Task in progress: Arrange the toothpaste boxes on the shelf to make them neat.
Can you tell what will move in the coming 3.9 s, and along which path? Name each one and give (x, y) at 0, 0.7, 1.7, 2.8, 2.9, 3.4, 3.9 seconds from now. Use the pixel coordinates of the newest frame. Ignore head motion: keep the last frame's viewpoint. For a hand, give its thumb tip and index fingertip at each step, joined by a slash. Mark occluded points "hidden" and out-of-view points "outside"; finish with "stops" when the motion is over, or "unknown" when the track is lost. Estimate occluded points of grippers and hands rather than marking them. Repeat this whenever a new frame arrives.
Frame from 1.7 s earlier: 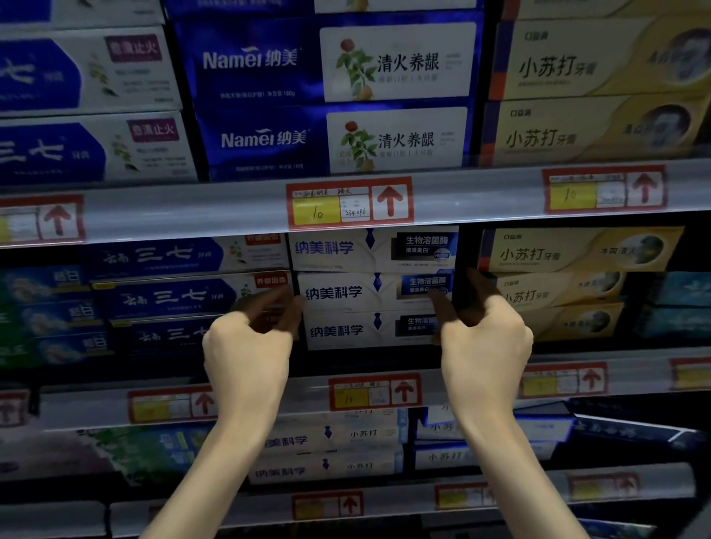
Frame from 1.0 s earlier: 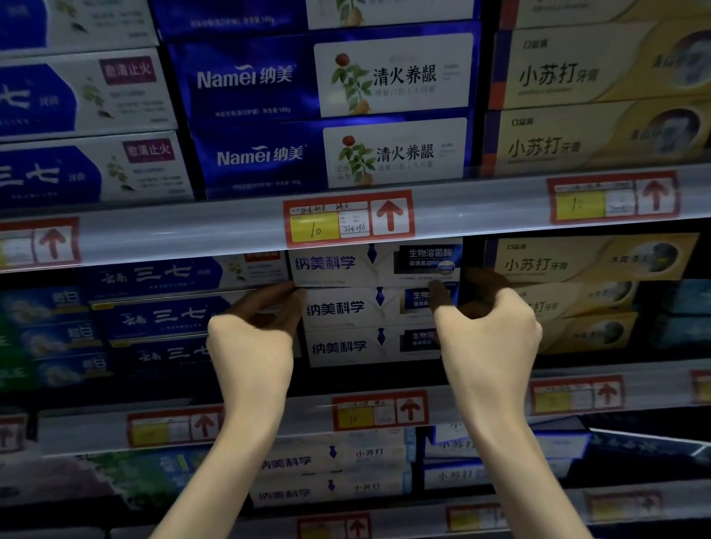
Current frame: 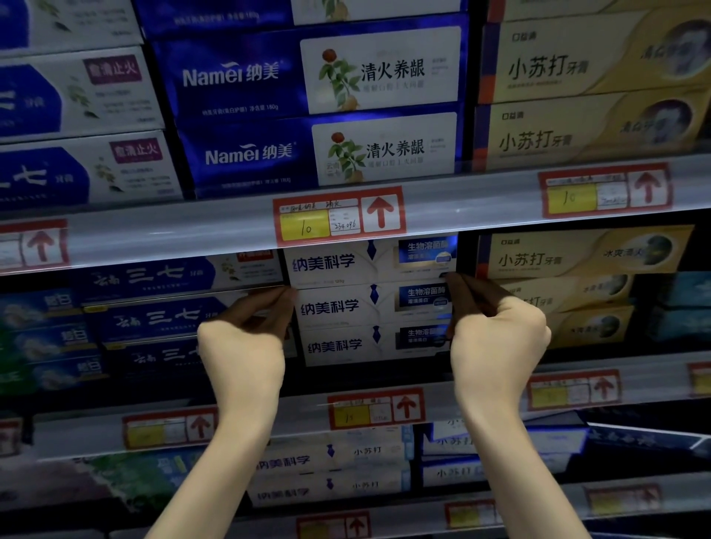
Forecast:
yellow baking soda toothpaste box: (562, 292) (562, 292) (562, 292) (533, 295) (531, 294) (524, 294) (518, 294)
left hand: (287, 299)/(282, 282) (290, 296)/(281, 281) (480, 328)/(472, 317) (487, 324)/(473, 315) (483, 325)/(469, 315) (470, 321)/(463, 314) (468, 321)/(462, 315)
right hand: (466, 308)/(463, 318) (460, 293)/(461, 280) (685, 303)/(678, 297) (629, 326)/(639, 283) (630, 322)/(637, 285) (634, 311)/(646, 289) (634, 315)/(642, 293)

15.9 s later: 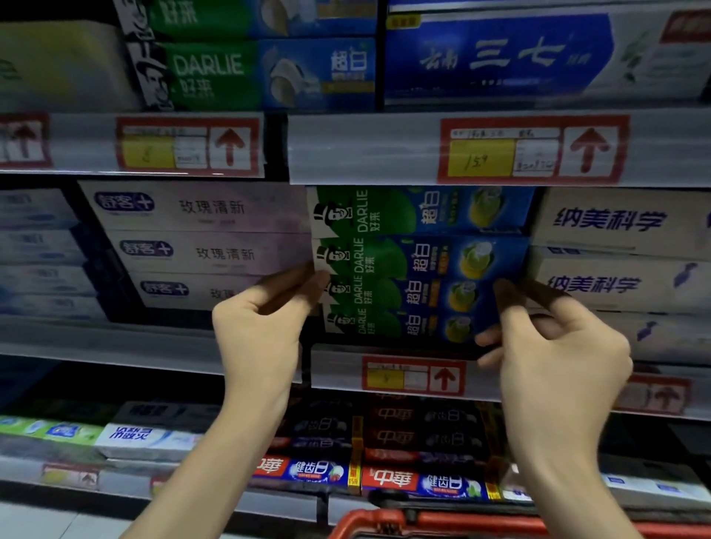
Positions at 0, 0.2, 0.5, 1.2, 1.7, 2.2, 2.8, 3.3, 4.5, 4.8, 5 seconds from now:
left hand: (323, 275)/(311, 261) (319, 273)/(307, 259) (320, 270)/(310, 258) (316, 241)/(303, 228) (312, 241)/(303, 229) (306, 244)/(305, 224) (309, 236)/(304, 215) (308, 236)/(306, 219) (315, 274)/(307, 256) stops
right hand: (507, 286)/(496, 321) (506, 290)/(495, 322) (505, 288)/(495, 316) (524, 244)/(512, 263) (524, 249)/(518, 265) (519, 241)/(516, 251) (519, 236)/(516, 227) (512, 232)/(512, 241) (511, 279)/(504, 309) (509, 269)/(499, 287) (508, 267)/(498, 278)

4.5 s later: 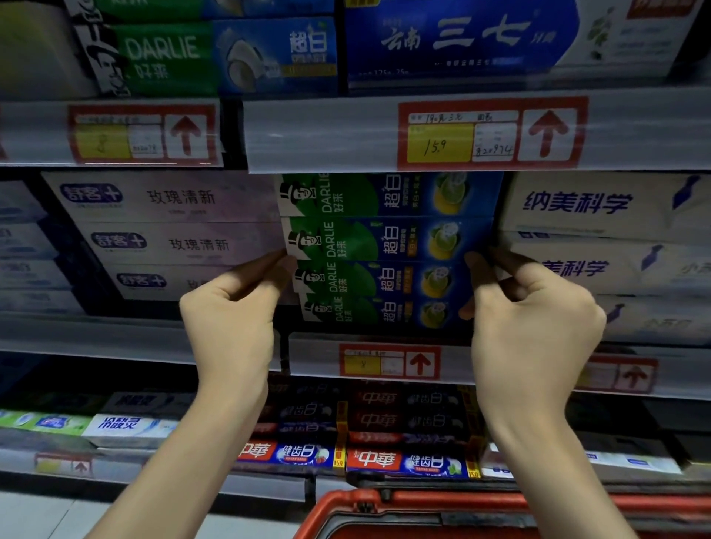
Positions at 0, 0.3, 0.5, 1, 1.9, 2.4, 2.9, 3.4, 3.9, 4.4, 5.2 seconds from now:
left hand: (288, 263)/(278, 246) (289, 260)/(281, 246) (288, 262)/(281, 248) (297, 287)/(288, 270) (307, 301)/(297, 280) (301, 289)/(293, 274) (303, 291)/(294, 276) (301, 291)/(296, 277) (289, 257)/(283, 234) (293, 255)/(282, 237) (284, 264)/(278, 237)
right hand: (481, 265)/(474, 295) (480, 255)/(471, 274) (478, 253)/(470, 264) (471, 285)/(460, 309) (448, 320)/(446, 333) (467, 313)/(443, 342) (474, 296)/(453, 316) (472, 294)/(457, 315) (460, 258)/(468, 252) (473, 269)/(470, 301) (483, 274)/(472, 291)

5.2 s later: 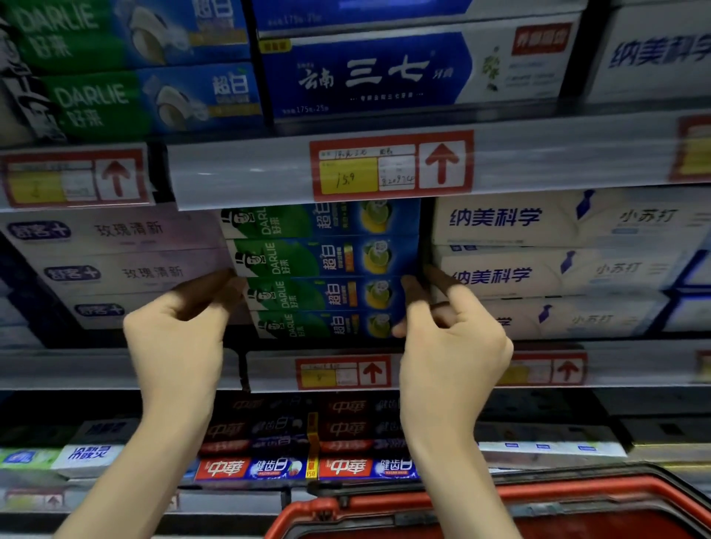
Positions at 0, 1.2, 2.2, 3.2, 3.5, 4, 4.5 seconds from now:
left hand: (233, 287)/(224, 262) (447, 312)/(428, 287) (437, 307)/(428, 290) (436, 305)/(425, 291) (435, 306)/(424, 293) (440, 304)/(428, 290) (434, 304)/(430, 286)
right hand: (417, 287)/(407, 303) (670, 308)/(680, 286) (660, 307)/(667, 323) (682, 298)/(676, 308) (680, 301)/(678, 300) (682, 308)/(674, 311) (698, 306)/(701, 289)

